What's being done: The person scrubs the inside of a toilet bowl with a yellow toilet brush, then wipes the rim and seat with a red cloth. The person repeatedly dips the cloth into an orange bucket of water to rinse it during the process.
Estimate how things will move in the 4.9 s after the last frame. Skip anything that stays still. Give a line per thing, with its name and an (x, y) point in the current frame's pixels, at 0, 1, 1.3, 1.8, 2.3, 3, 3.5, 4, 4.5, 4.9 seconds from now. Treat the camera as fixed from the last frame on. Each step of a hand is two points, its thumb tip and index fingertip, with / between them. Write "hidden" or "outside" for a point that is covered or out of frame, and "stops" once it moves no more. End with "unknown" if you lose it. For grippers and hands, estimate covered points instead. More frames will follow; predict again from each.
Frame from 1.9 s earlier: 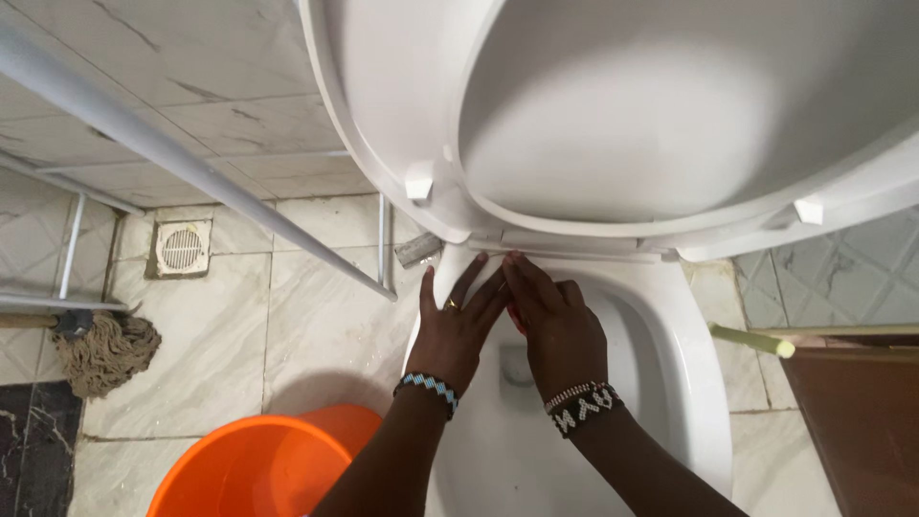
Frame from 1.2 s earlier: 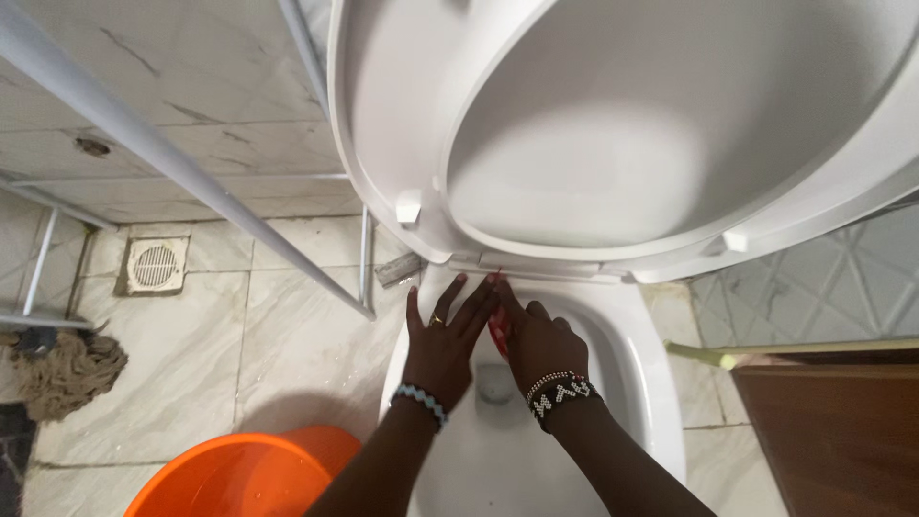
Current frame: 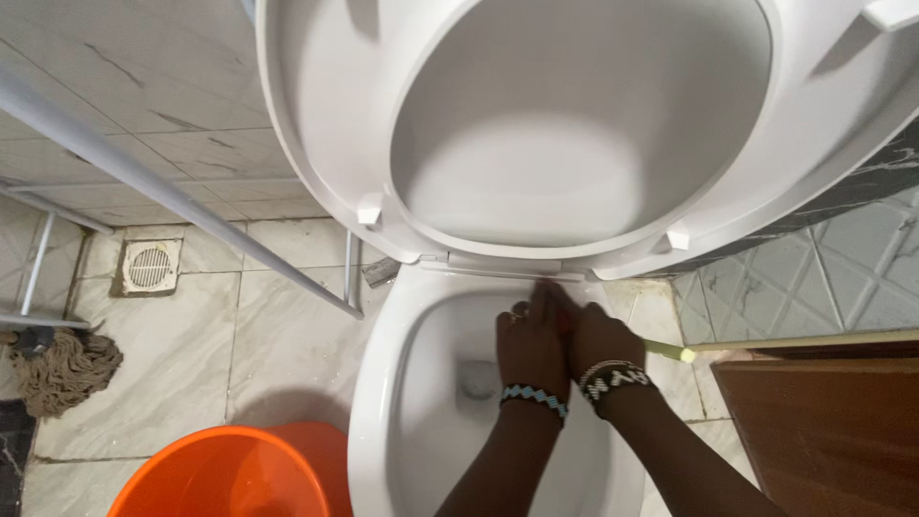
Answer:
red and white patterned cloth: (563, 325) (594, 290) (630, 383) (634, 431) (637, 387) (603, 355) (591, 307) (592, 317) (600, 362) (612, 440)
left hand: (554, 338)/(545, 291) (603, 346)/(593, 292) (625, 384)/(617, 324) (603, 423)/(623, 371) (578, 357)/(570, 368) (613, 378)/(586, 358) (612, 317)/(595, 323) (621, 340)/(602, 343) (661, 410)/(634, 386) (668, 481)/(594, 441)
right hand: (561, 323)/(550, 278) (601, 315)/(592, 274) (625, 371)/(628, 321) (634, 421)/(639, 372) (659, 344)/(640, 350) (602, 362)/(612, 352) (591, 326)/(614, 308) (580, 358)/(596, 334) (575, 405)/(590, 391) (576, 464)/(593, 439)

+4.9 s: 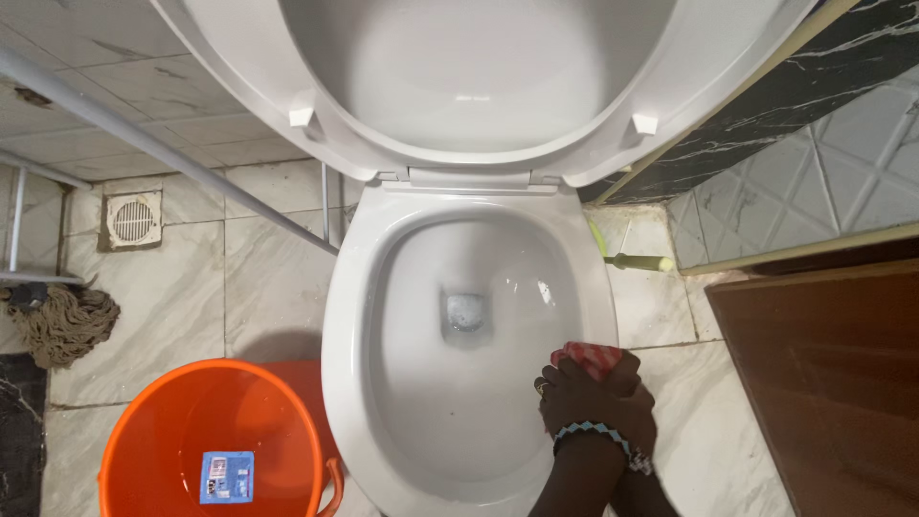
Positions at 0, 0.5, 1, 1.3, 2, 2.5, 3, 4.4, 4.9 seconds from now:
red and white patterned cloth: (590, 359) (602, 353) (581, 265) (584, 289) (573, 215) (591, 308) (592, 336) (542, 325) (530, 340)
left hand: (642, 392)/(571, 361) (581, 340)/(571, 329) (590, 295)/(553, 261) (573, 332)/(561, 299) (582, 245)/(562, 240) (582, 327)/(567, 361) (552, 313)/(547, 329) (500, 275)/(554, 282) (519, 276)/(546, 289)
right hand: (555, 384)/(574, 361) (590, 346)/(597, 348) (594, 271)/(610, 260) (563, 322)/(562, 310) (575, 242)/(588, 195) (571, 328)/(616, 329) (630, 316)/(630, 314) (545, 287)/(530, 272) (531, 267)/(518, 281)

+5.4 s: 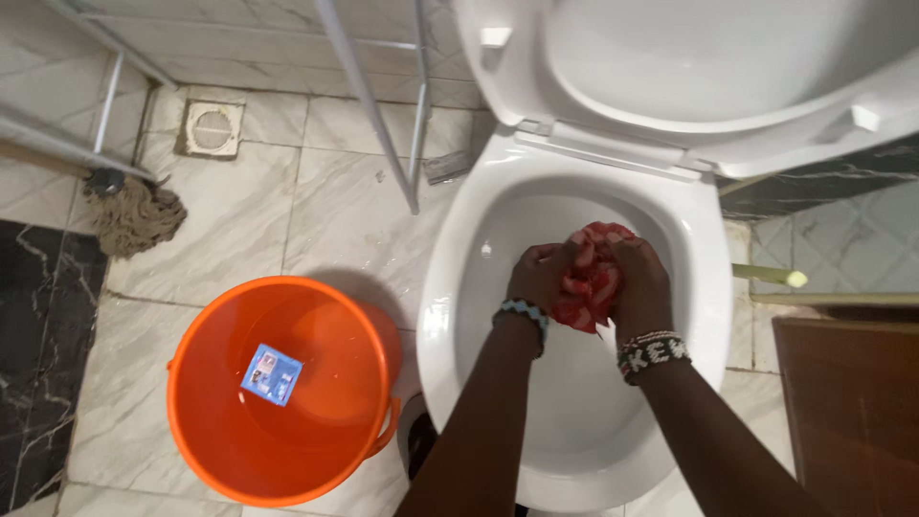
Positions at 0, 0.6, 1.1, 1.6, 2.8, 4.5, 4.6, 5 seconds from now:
red and white patterned cloth: (590, 277) (367, 305) (324, 376) (348, 366) (332, 351) (471, 264) (491, 206) (481, 204)
left hand: (579, 236)/(576, 254) (345, 273)/(374, 275) (324, 372)/(325, 372) (369, 371)/(374, 372) (337, 336)/(345, 340) (404, 242)/(426, 223) (409, 230)/(430, 211) (429, 223)/(428, 197)
right hand: (618, 239)/(603, 241) (353, 277)/(358, 272) (341, 371)/(321, 366) (354, 378)/(361, 376) (344, 355)/(361, 353) (489, 276)/(472, 257) (470, 218)/(469, 202) (457, 237)/(453, 206)

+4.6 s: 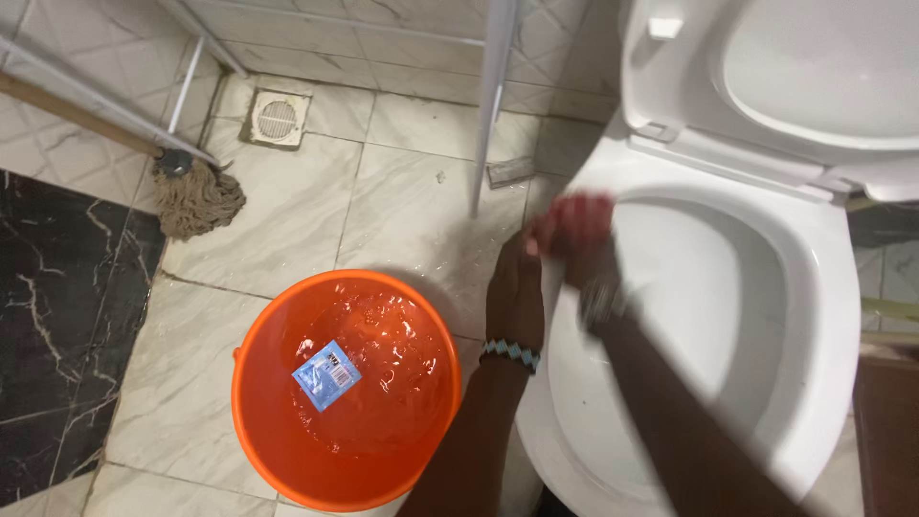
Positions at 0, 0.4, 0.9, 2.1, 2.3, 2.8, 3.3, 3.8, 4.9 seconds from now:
red and white patterned cloth: (577, 223) (565, 220) (564, 229) (559, 296) (569, 246) (552, 349) (536, 422) (537, 390) (663, 177)
left hand: (522, 242)/(536, 224) (544, 237)/(535, 208) (545, 242)/(539, 217) (558, 248)/(540, 217) (558, 247)/(536, 217) (556, 252)/(538, 217) (559, 252)/(538, 215) (548, 246)/(541, 215) (576, 254)/(574, 205)
right hand: (551, 234)/(554, 217) (535, 253)/(535, 220) (544, 244)/(577, 252) (552, 282)/(545, 284) (580, 238)/(568, 235) (546, 345)/(561, 318) (552, 422)/(545, 397) (543, 373)/(546, 385) (729, 173)/(705, 167)

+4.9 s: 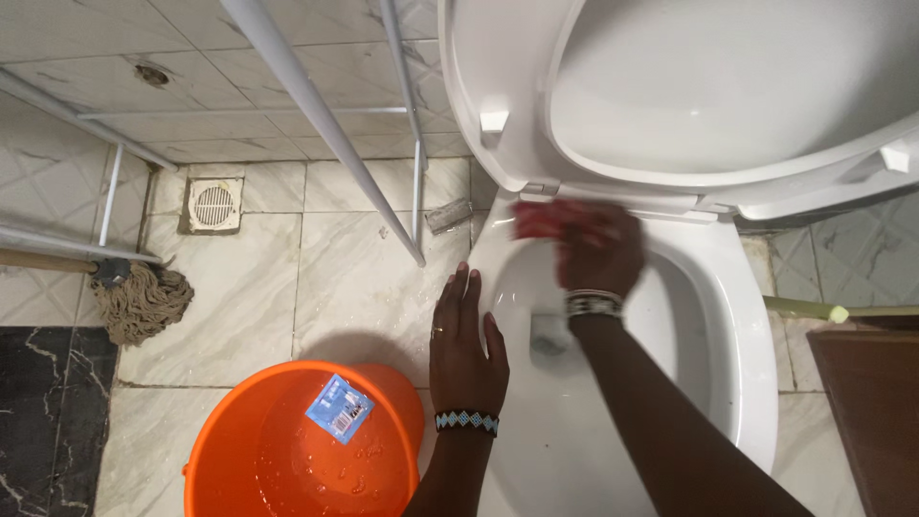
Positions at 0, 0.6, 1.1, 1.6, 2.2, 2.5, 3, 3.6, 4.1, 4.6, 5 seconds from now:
red and white patterned cloth: (557, 223) (659, 237) (551, 229) (684, 273) (626, 236) (604, 228) (651, 238) (714, 235) (728, 254) (639, 243) (542, 240)
left hand: (487, 316)/(473, 270) (500, 299)/(479, 245) (530, 260)/(520, 195) (531, 261)/(518, 200) (528, 260)/(515, 198) (526, 257)/(524, 212) (532, 260)/(548, 202) (532, 260)/(545, 210) (532, 257)/(550, 207) (529, 264)/(545, 212) (506, 280)/(507, 223)
right hand: (614, 209)/(592, 208) (675, 233)/(693, 239) (564, 226)/(579, 231) (717, 265)/(691, 236) (659, 229)/(641, 225) (669, 218)/(632, 206) (680, 230)/(662, 226) (724, 216)/(720, 221) (723, 267)/(735, 230) (634, 224)/(648, 221) (525, 243)/(563, 223)

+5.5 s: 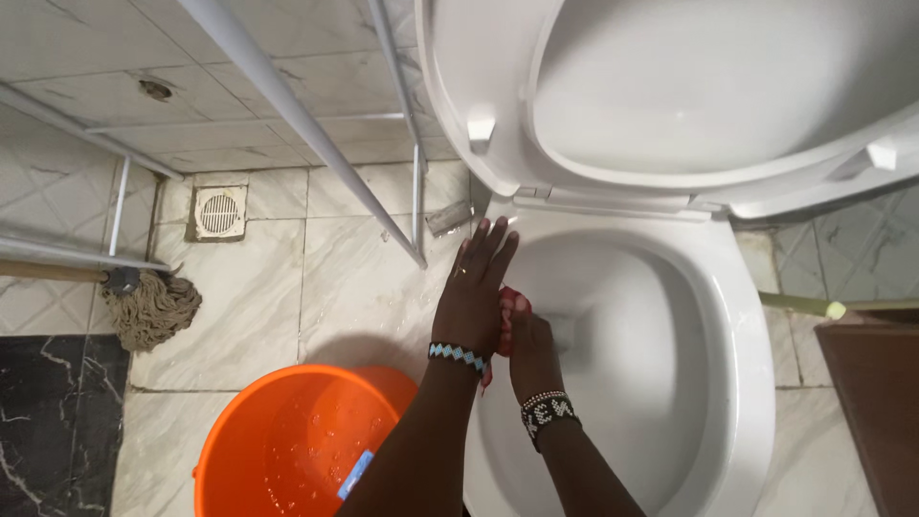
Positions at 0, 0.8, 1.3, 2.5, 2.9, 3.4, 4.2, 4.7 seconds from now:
red and white patterned cloth: (510, 316) (496, 368) (488, 391) (628, 239) (598, 244) (619, 246) (611, 237) (604, 252)
left hand: (499, 294)/(511, 234) (502, 274)/(514, 233) (502, 281)/(513, 239) (486, 287)/(526, 232) (502, 277)/(540, 224) (501, 268)/(554, 216) stops
right hand: (521, 300)/(502, 311) (494, 352)/(490, 355) (473, 387)/(483, 368) (652, 226)/(646, 223) (618, 222)/(612, 219) (631, 241)/(652, 231) (619, 215)/(606, 235) (595, 216)/(582, 226)

